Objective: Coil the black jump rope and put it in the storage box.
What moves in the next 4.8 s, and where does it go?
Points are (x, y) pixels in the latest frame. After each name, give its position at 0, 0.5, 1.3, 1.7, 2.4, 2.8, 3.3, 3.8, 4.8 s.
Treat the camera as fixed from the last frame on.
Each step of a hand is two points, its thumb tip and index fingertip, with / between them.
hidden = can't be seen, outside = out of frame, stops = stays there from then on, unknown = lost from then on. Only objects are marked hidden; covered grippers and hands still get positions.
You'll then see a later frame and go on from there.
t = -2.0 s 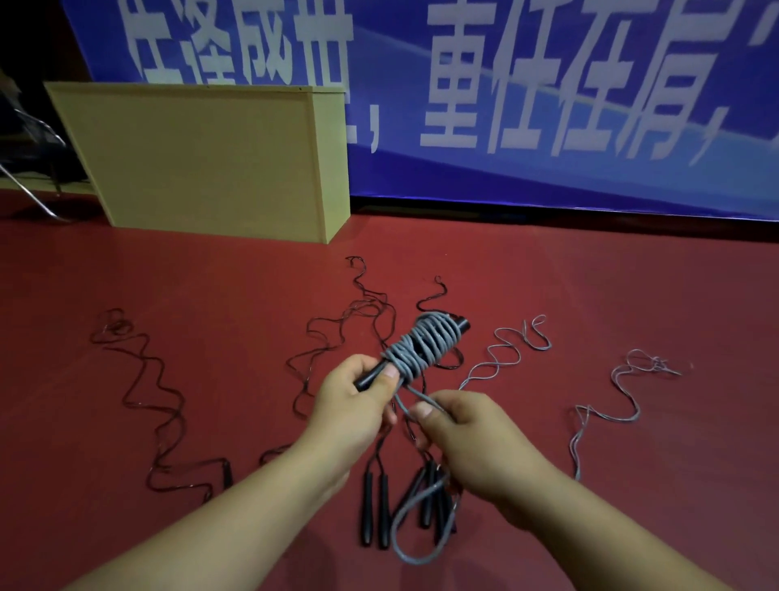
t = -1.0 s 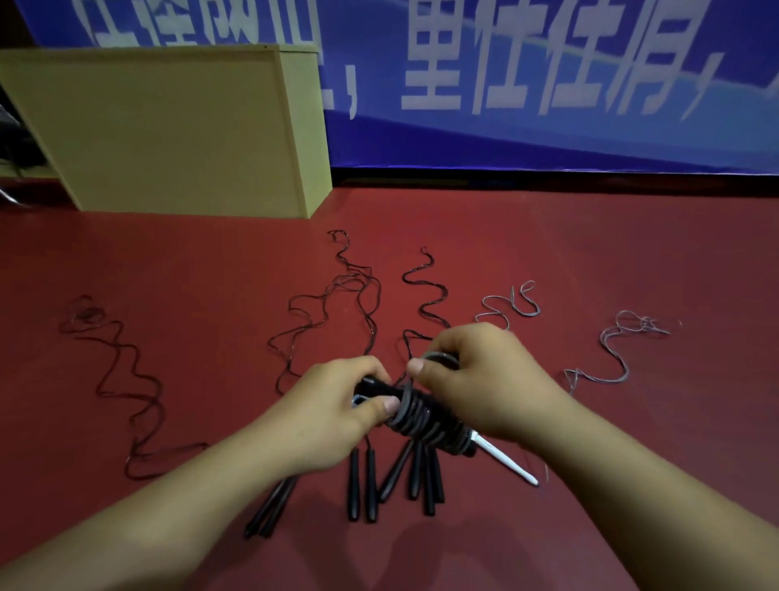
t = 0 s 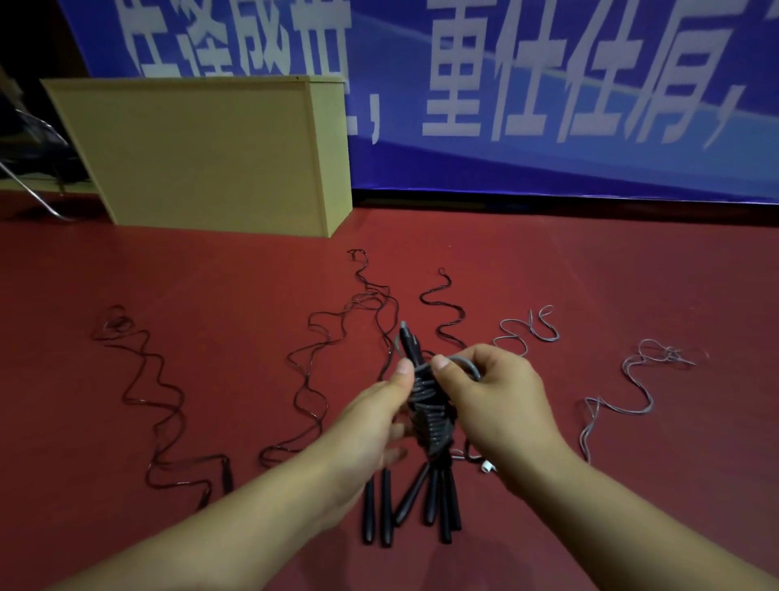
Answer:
gray jump rope with black handles: (428, 402) (383, 410) (386, 405) (402, 408) (402, 405) (372, 427) (377, 419) (383, 422) (381, 412)
left hand: (421, 356)/(438, 382) (399, 342)/(409, 365) (440, 420)/(418, 391) (433, 393)/(434, 383) (399, 360)/(430, 370) (390, 334)/(434, 391) (426, 352)/(423, 400) (415, 349)/(425, 396) (430, 392)/(422, 381)
right hand: (437, 355)/(443, 380) (412, 364)/(401, 387) (421, 346)/(439, 386) (427, 342)/(439, 381) (416, 351)/(415, 374) (384, 383)/(370, 391) (407, 364)/(418, 387) (415, 348)/(438, 385) (424, 350)/(413, 336)

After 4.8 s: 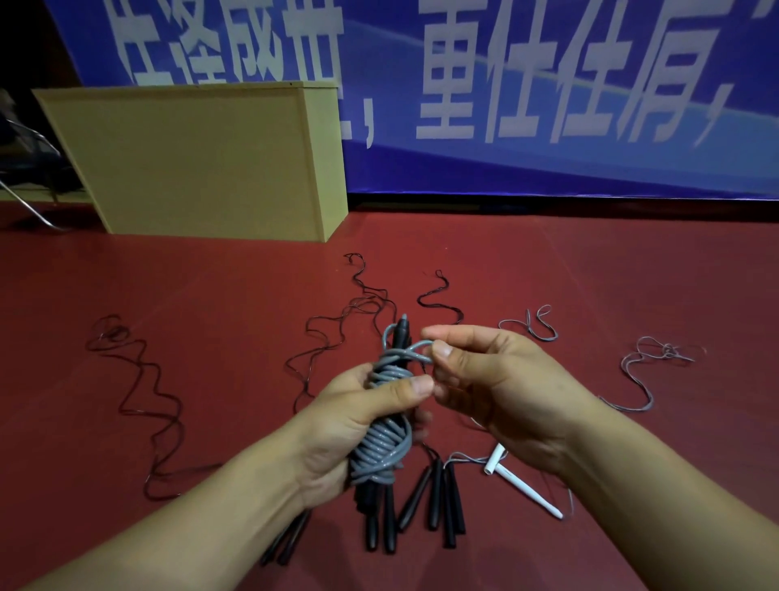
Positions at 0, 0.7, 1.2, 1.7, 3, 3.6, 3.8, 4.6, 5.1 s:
gray jump rope with black handles: (385, 417) (396, 416) (394, 426) (395, 433) (383, 433) (390, 426) (387, 418) (170, 502) outside
left hand: (434, 396)/(425, 385) (384, 341)/(433, 353) (405, 355)/(431, 355) (414, 370)/(439, 375) (432, 369)/(399, 402) (431, 380)/(424, 391) (440, 398)/(422, 401) (216, 440)/(206, 466) outside
right hand: (427, 354)/(415, 340) (415, 361)/(409, 359) (422, 350)/(423, 356) (421, 346)/(427, 354) (437, 339)/(411, 357) (424, 354)/(424, 380) (429, 336)/(422, 375) (244, 401)/(223, 420) outside

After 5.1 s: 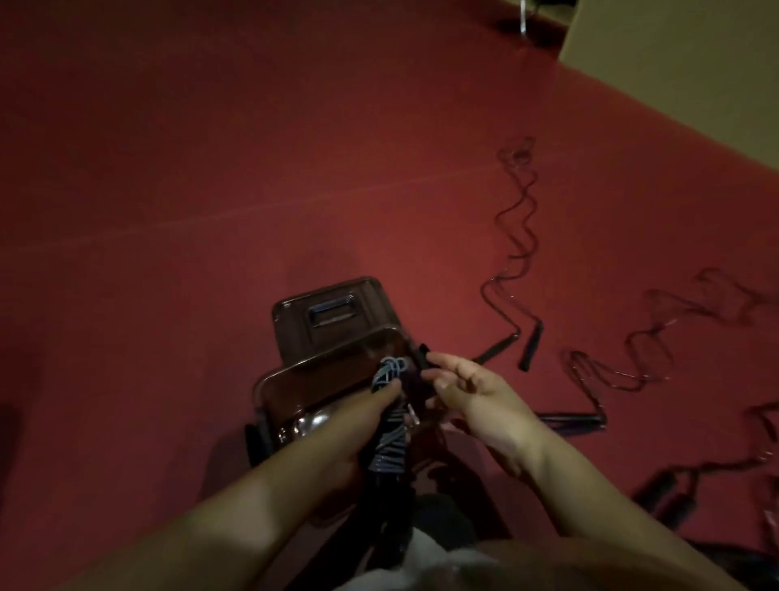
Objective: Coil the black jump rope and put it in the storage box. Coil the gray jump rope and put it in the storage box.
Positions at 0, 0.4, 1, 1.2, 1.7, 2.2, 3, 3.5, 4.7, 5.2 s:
gray jump rope with black handles: (389, 420) (357, 404) (371, 407) (371, 399) hidden hidden hidden hidden hidden hidden
left hand: (404, 383)/(421, 404) (365, 398)/(378, 394) (386, 419)/(382, 424) (400, 406)/(372, 395) (747, 419)/(700, 408) outside outside outside unknown
right hand: (433, 380)/(424, 359) (405, 388)/(398, 369) (414, 415)/(416, 402) (455, 406)/(452, 404) outside outside outside outside unknown

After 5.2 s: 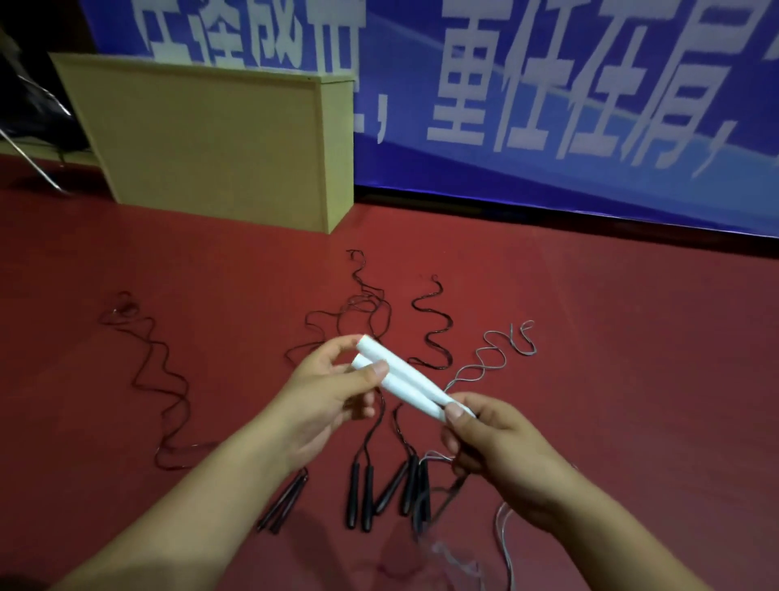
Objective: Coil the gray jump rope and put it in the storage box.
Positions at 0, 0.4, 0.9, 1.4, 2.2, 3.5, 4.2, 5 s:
gray jump rope with white handles: (420, 390) (400, 357) (349, 379) (363, 388) (403, 399) (404, 373) (381, 408) (432, 423)
left hand: (387, 371)/(378, 343) (408, 355)/(422, 370) (339, 343)/(348, 352) (339, 382)/(339, 388) (400, 423)/(392, 433) (412, 398)/(406, 408) (370, 440)/(359, 431) (418, 460)/(420, 438)
right hand: (443, 408)/(441, 428) (414, 378)/(404, 408) (406, 431)/(416, 438) (459, 389)/(460, 401) (430, 369)/(426, 396) (412, 429)/(425, 444) (413, 418)/(414, 425) (436, 415)/(436, 419)

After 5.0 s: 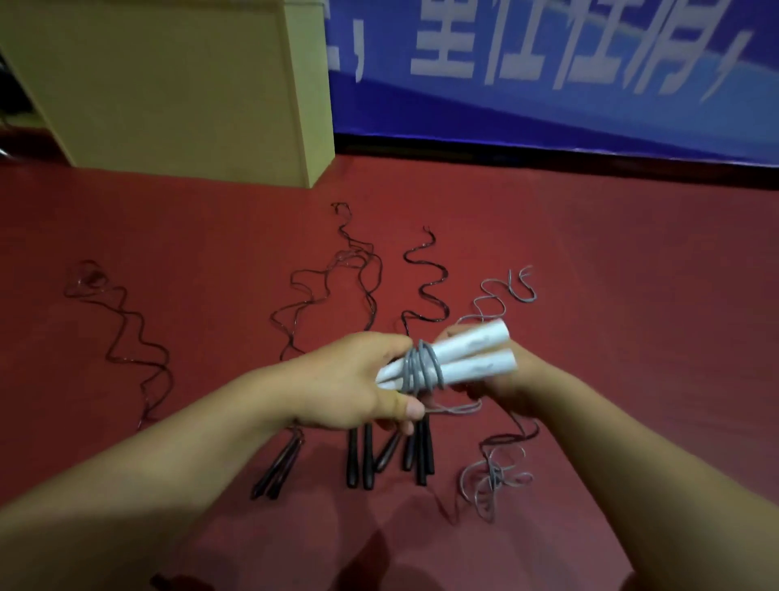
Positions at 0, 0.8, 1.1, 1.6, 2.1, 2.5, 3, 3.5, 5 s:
gray jump rope with white handles: (436, 366) (354, 387) (375, 445) (344, 490) (374, 448) (362, 414) (367, 411) (318, 443) (308, 472)
left hand: (420, 412)/(421, 388) (349, 417)/(348, 402) (364, 476)/(350, 472) (337, 537)/(343, 519) (376, 500)/(366, 502) (364, 445)/(360, 450) (371, 437)/(369, 440) (318, 471)/(316, 469) (305, 498)/(302, 509)
right hand: (438, 362)/(438, 366) (374, 376)/(377, 386) (377, 409)/(397, 396) (336, 425)/(341, 417) (358, 429)/(356, 418) (400, 452)/(392, 461) (412, 434)/(419, 453) (357, 457)/(354, 471) (353, 502)/(370, 524)

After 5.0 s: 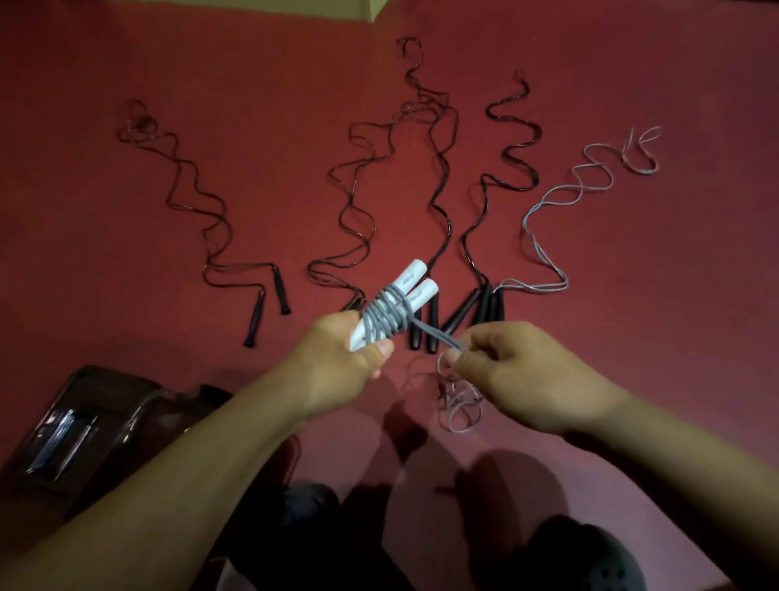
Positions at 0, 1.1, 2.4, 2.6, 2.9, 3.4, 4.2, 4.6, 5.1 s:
gray jump rope with white handles: (389, 312) (462, 358) (417, 313) (447, 329) (500, 393) (418, 270) (398, 281) (454, 361) (486, 340)
left hand: (384, 340)/(381, 350) (441, 400)/(445, 395) (406, 350)/(404, 338) (427, 365)/(430, 344) (463, 427)/(459, 416) (416, 314)/(419, 325) (391, 318)/(376, 314) (432, 390)/(435, 385) (455, 401)/(467, 377)
right hand: (445, 349)/(464, 375) (463, 293)/(475, 295) (459, 301)/(468, 329) (475, 290)/(492, 310) (488, 252)/(509, 277) (443, 299)/(435, 340) (445, 319)/(456, 339) (464, 312)/(475, 312) unknown

